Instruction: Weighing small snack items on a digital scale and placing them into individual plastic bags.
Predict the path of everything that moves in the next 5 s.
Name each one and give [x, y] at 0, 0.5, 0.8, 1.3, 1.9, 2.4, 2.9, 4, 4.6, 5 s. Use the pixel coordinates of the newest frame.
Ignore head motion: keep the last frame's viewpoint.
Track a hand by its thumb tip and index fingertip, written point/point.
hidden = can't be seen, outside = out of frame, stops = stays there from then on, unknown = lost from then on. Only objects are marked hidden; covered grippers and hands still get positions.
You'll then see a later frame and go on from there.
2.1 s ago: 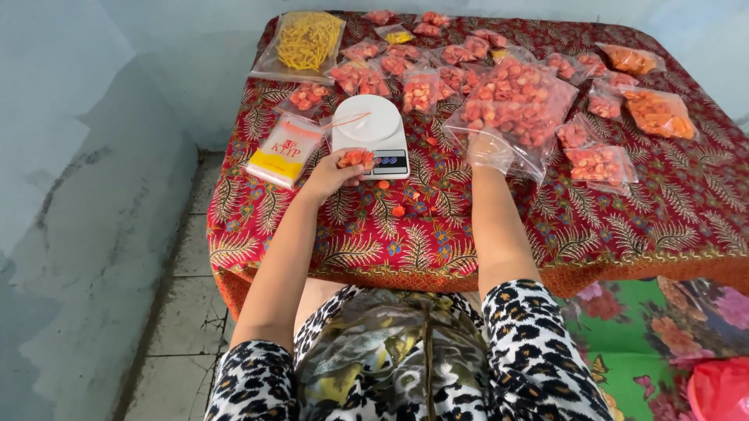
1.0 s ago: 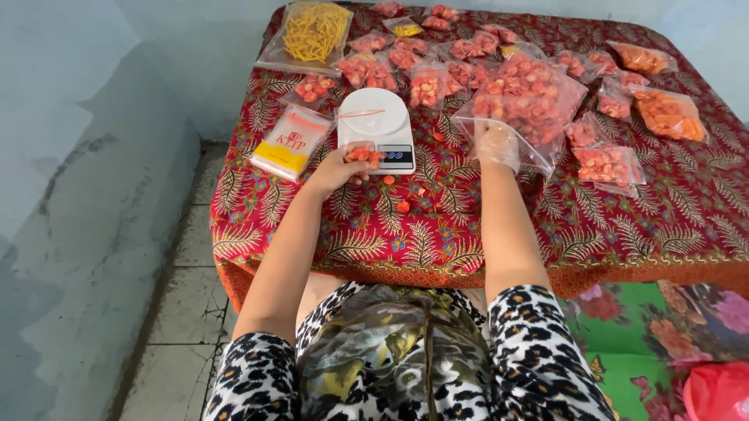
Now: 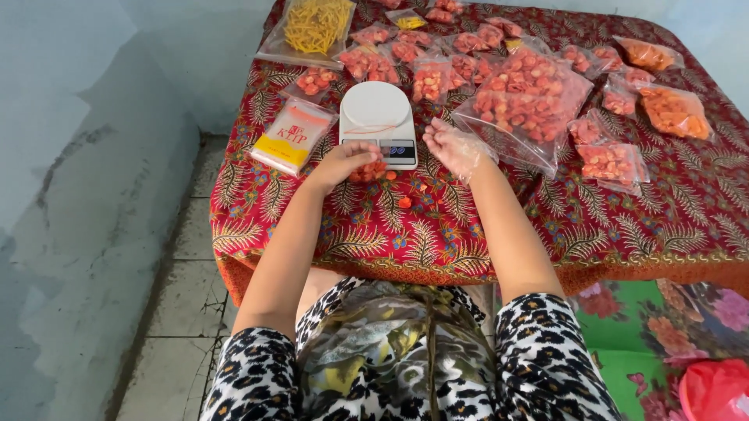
handful of red-orange snack pieces: [438, 139] [432, 144] [432, 141] [431, 136] [419, 130] [422, 126] [419, 129] [396, 149] [382, 147] hidden
left hand: [376, 155]/[379, 148] [371, 152]/[382, 142] [371, 153]/[385, 145] [369, 145]/[383, 134] [366, 153]/[389, 138] [367, 147]/[389, 133] [361, 149]/[376, 147] [386, 176]/[394, 144] [389, 193]/[395, 147] [385, 195]/[393, 140]
right hand: [436, 138]/[432, 122] [432, 138]/[423, 123] [431, 131]/[423, 122] [440, 120]/[421, 124] [423, 127]/[412, 124] [427, 121]/[420, 121] [421, 124]/[420, 126] [402, 147]/[393, 140] [391, 145]/[383, 141] [375, 156]/[375, 153]

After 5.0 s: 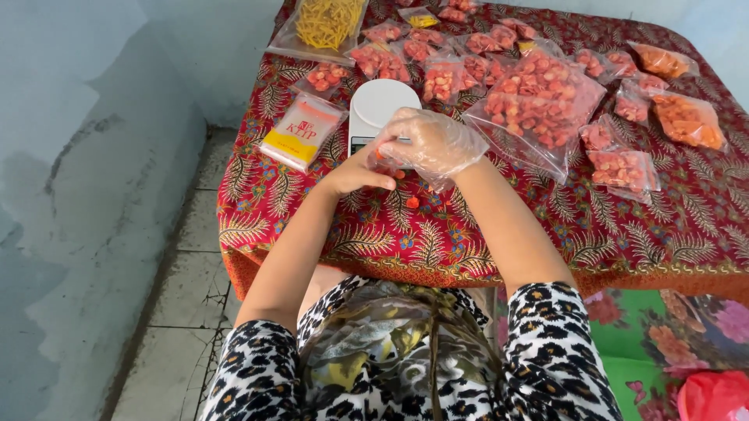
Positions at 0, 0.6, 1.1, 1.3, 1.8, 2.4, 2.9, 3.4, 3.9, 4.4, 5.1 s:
small clear zip bag of red snacks: [382, 160] [384, 158] [384, 157] [384, 157] [374, 153] [379, 140] stops
left hand: [393, 191]/[403, 136] [394, 186]/[401, 151] [393, 187]/[401, 153] [395, 184]/[401, 154] [388, 189]/[383, 149] [383, 168]/[380, 146] [380, 165]/[378, 149] [379, 165]/[377, 155] stops
right hand: [386, 151]/[385, 148] [395, 131]/[374, 105] [389, 141]/[367, 107] [394, 136]/[380, 111] [501, 177]/[513, 161] [487, 127]/[492, 125] [496, 118]/[499, 122] [497, 115]/[497, 122] [493, 119]/[493, 119] [486, 117]/[491, 126] [489, 124]/[494, 127]

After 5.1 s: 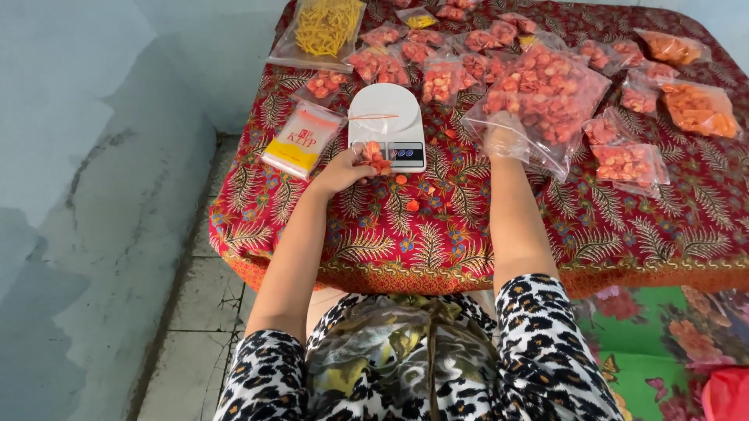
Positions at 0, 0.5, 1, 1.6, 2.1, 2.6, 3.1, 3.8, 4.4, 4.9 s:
handful of red-orange snack pieces: hidden hidden hidden [482, 134] [442, 128] [403, 142] [443, 119] [402, 130] hidden hidden
right hand: [490, 123]/[495, 126] [482, 115]/[488, 121] [493, 113]/[491, 118] [478, 124]/[478, 128] [432, 126]/[438, 122] [402, 134]/[405, 130] [449, 100]/[435, 107] [406, 135]/[410, 128] [484, 176]/[504, 154] [504, 136]/[527, 116]

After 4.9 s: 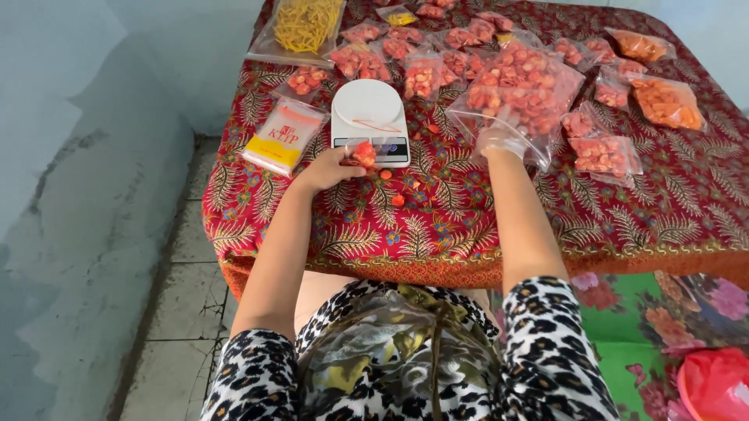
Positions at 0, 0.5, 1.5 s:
right hand: [485, 128]/[506, 109] [476, 114]/[480, 118] [475, 112]/[482, 113]

